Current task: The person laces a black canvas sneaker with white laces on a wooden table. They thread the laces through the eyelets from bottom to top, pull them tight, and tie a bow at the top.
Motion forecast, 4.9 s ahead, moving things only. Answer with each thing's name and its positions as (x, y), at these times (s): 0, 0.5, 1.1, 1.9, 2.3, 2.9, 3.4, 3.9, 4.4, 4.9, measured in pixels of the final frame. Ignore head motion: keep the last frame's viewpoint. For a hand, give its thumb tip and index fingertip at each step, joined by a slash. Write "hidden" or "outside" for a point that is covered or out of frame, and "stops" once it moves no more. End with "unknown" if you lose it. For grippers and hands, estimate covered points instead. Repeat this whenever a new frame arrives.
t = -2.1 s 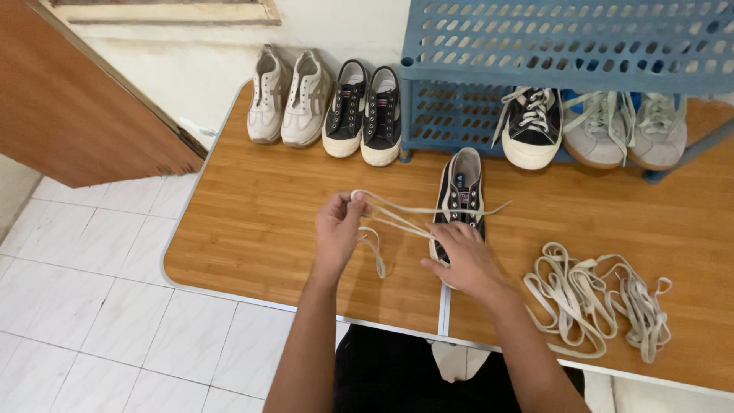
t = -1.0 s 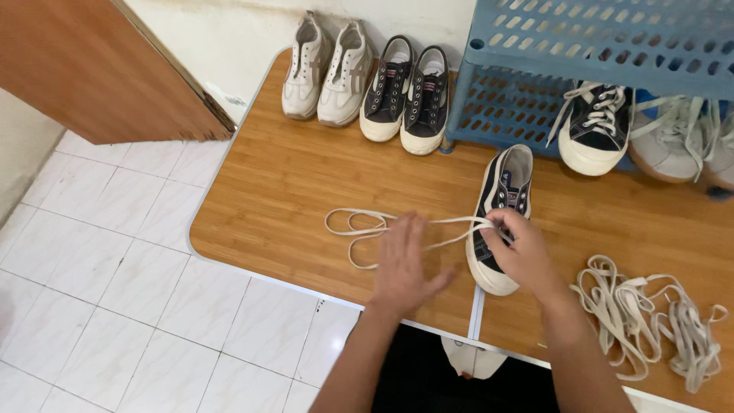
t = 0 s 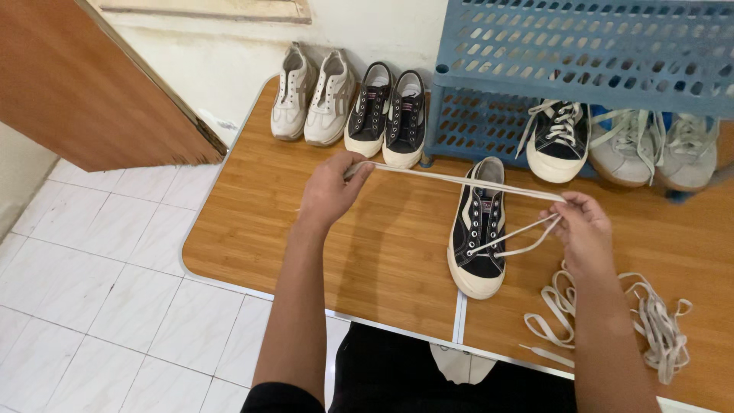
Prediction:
white shoelace: (470, 182) (469, 186) (466, 190) (459, 196) (446, 234) (396, 250) (390, 251) (376, 248) (373, 247) (382, 242)
left hand: (371, 165)/(364, 163) (361, 163)/(360, 175) (355, 170)/(352, 172) (359, 186)/(348, 168) (454, 248)/(451, 210) (353, 243)/(338, 261) (332, 234)/(308, 227) (444, 266)/(443, 257) (431, 261)/(427, 254) (430, 280)/(428, 268)
right hand: (561, 204)/(563, 198) (558, 203)/(560, 196) (554, 199)/(558, 191) (542, 198)/(535, 197) (465, 241)/(460, 236) (455, 268)/(458, 249) (457, 268)/(460, 249) (457, 268)/(458, 250) (457, 268)/(459, 250) (471, 237)/(479, 214)

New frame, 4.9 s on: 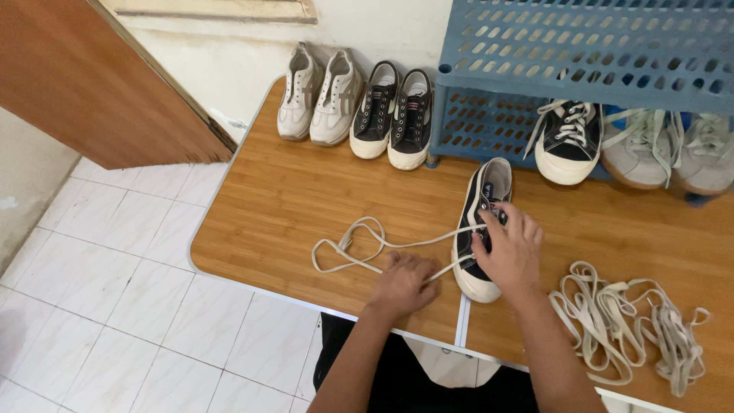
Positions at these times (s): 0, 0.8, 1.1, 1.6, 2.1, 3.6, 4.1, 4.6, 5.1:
white shoelace: (384, 244) (457, 249) (462, 255) (471, 252) (489, 257) (460, 253) (461, 254) (452, 247) (420, 243)
left hand: (434, 283)/(432, 270) (345, 206)/(339, 200) (404, 277)/(408, 235) (472, 266)/(458, 255) (477, 239)/(468, 235) (471, 252)/(468, 244) (469, 243)/(467, 245) (435, 233)/(438, 235) (351, 228)/(354, 227)
right hand: (475, 239)/(484, 216) (631, 259)/(634, 254) (519, 262)/(525, 234) (521, 245)/(524, 243) (517, 263)/(522, 235) (499, 257)/(489, 241) (487, 254)/(488, 236) (475, 264)/(491, 249) (473, 265)/(488, 250)

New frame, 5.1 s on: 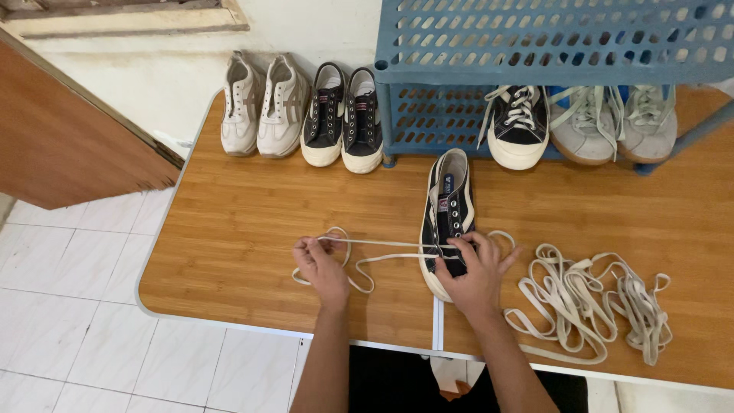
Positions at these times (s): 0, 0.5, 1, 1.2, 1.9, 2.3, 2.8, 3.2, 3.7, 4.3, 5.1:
white shoelace: (384, 247) (355, 255) (405, 245) (389, 244) (357, 255) (347, 253) (352, 254) (360, 255) (356, 254) (354, 250) (409, 244)
left hand: (312, 241)/(315, 239) (419, 252)/(415, 232) (399, 240)/(397, 241) (365, 230)/(360, 229) (433, 252)/(433, 241) (388, 232)/(386, 231) (403, 247)/(402, 223) (436, 248)/(434, 240) (418, 249)/(427, 238) (413, 253)/(414, 238) (408, 250)/(408, 241)
right hand: (437, 261)/(450, 245) (439, 261)/(449, 246) (439, 261)/(448, 247) (439, 261)/(448, 246) (440, 261)/(450, 244) (439, 261)/(450, 241) (438, 261)/(450, 240) (438, 261)/(450, 240) (438, 262)/(450, 240) (441, 260)/(453, 240) (441, 237)/(423, 246)

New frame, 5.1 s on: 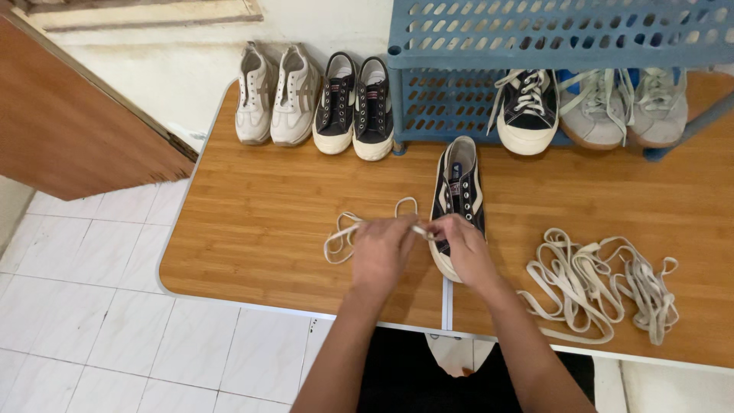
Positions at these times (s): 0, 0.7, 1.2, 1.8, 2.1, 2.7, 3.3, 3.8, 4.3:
white shoelace: (415, 227) (439, 219) (445, 236) (419, 221) (419, 220) (434, 243) (419, 226) (416, 219) (457, 244)
left hand: (415, 233)/(414, 224) (431, 250)/(435, 239) (371, 256)/(370, 242) (472, 228)/(468, 233) (464, 252)/(462, 248) (415, 267)/(412, 248) (445, 242)/(443, 235) (453, 228)/(446, 226) (467, 230)/(455, 230)
right hand: (447, 221)/(429, 230) (532, 201)/(522, 203) (622, 201)/(607, 207) (456, 243)/(445, 240) (484, 230)/(456, 240) (490, 223)/(476, 222) (444, 256)/(445, 250) (456, 230)/(473, 228) (480, 223)/(477, 226)

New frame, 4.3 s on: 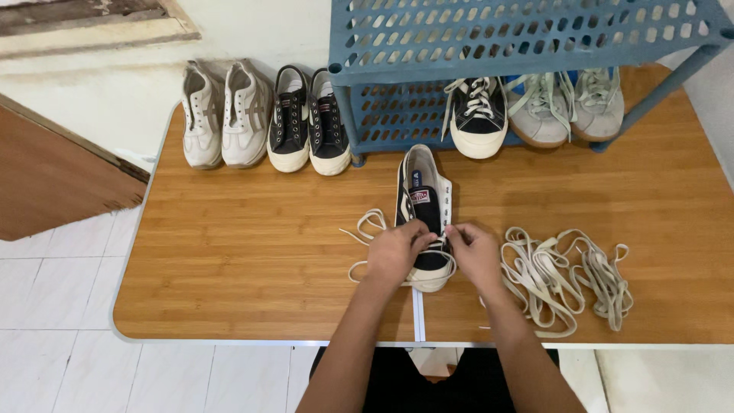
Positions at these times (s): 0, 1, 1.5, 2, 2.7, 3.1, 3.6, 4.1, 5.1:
left hand: (435, 238)/(423, 238) (435, 237)/(430, 235) (440, 235)/(437, 235) (406, 241)/(404, 222) (397, 234)/(392, 230) (394, 239)/(389, 233) (417, 231)/(404, 211) (409, 231)/(400, 212) (407, 234)/(399, 214)
right hand: (449, 228)/(447, 231) (451, 230)/(445, 242) (448, 237)/(448, 233) (473, 232)/(473, 229) (447, 238)/(450, 231) (494, 226)/(498, 222) (457, 233)/(458, 225) (450, 241)/(449, 223) (452, 235)/(450, 226)

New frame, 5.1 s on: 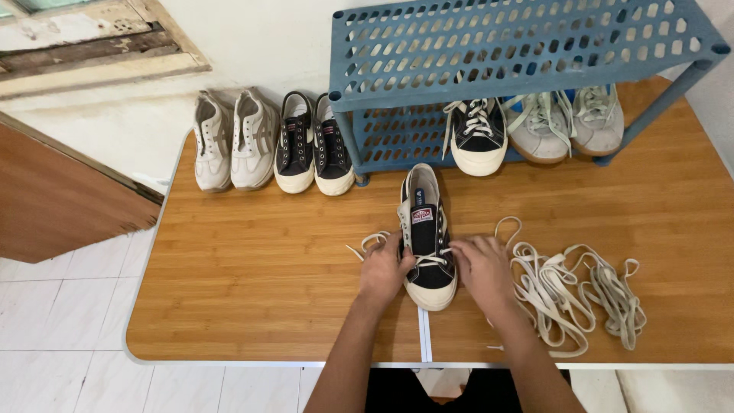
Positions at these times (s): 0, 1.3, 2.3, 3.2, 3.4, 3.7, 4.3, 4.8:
left hand: (410, 253)/(402, 233) (407, 254)/(401, 256) (399, 255)/(397, 256) (399, 262)/(395, 260) (387, 262)/(382, 257) (358, 270)/(348, 241) (409, 255)/(395, 243) (398, 238)/(393, 231)
right hand: (455, 253)/(453, 244) (479, 242)/(479, 235) (489, 240)/(490, 234) (468, 251)/(472, 247) (470, 253)/(474, 248) (500, 251)/(501, 241) (476, 268)/(469, 243) (440, 255)/(440, 246)

